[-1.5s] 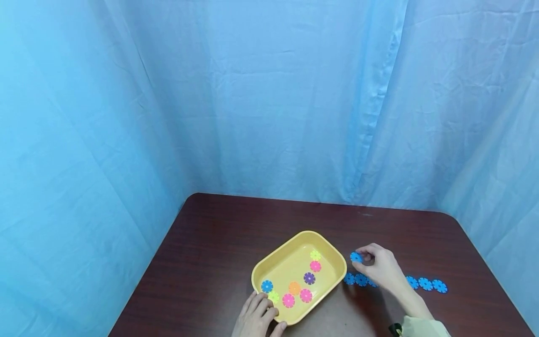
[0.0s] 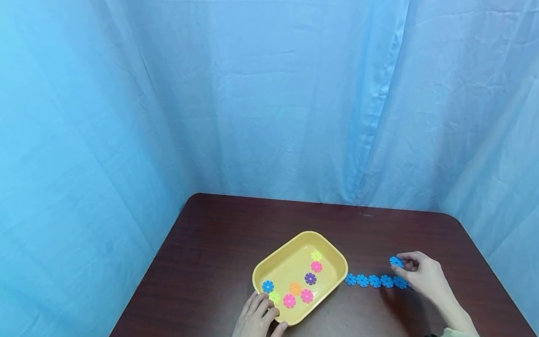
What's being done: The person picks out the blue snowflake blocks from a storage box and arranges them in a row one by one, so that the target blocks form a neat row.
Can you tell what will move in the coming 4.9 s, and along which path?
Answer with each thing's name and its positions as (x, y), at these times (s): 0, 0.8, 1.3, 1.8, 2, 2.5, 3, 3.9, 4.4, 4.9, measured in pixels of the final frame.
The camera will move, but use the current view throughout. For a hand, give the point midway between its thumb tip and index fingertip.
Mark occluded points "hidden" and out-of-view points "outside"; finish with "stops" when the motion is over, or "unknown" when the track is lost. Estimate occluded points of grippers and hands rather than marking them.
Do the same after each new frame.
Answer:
blue snowflake block: (397, 262) (425, 268) (440, 273) (450, 280) (453, 283) (457, 288) stops
right hand: (397, 260) (426, 264) (441, 269) (451, 278) (454, 282) (459, 289) (459, 289) (450, 269) (429, 259) (407, 255)

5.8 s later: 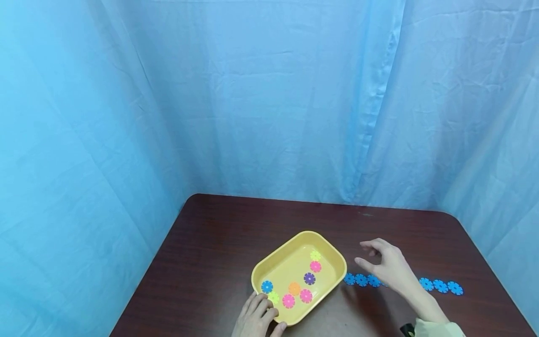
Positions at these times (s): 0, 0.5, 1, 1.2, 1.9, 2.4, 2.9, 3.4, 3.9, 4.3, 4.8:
right hand: (360, 251) (335, 252) (316, 254) (310, 255) (292, 260) (280, 270) (275, 274) (271, 279) stops

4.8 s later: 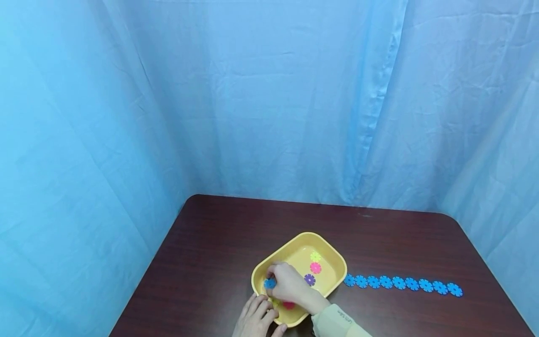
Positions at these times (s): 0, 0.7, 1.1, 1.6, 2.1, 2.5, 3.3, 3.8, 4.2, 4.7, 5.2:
blue snowflake block: (269, 284) (277, 273) (284, 268) (292, 264) (305, 259) (317, 257) (339, 256) (352, 259) (364, 260) (381, 261) (400, 264)
right hand: (272, 282) (278, 274) (284, 269) (292, 264) (306, 259) (318, 258) (340, 256) (352, 257) (364, 259) (381, 261) (399, 261)

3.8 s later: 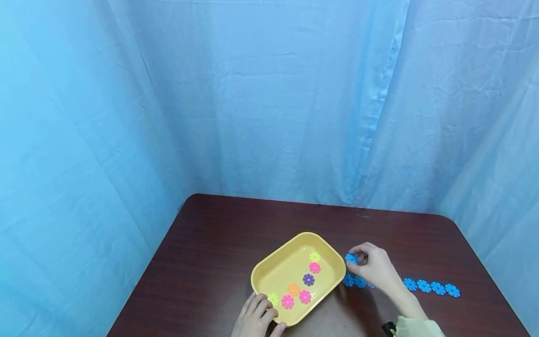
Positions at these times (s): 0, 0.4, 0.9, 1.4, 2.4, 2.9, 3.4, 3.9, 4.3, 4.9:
blue snowflake block: (351, 259) (363, 260) (380, 262) (398, 264) (429, 269) (441, 275) (456, 282) (466, 288) (468, 289) hidden
right hand: (352, 257) (363, 259) (380, 261) (398, 262) (427, 264) (441, 270) (457, 281) (469, 291) (471, 292) unknown

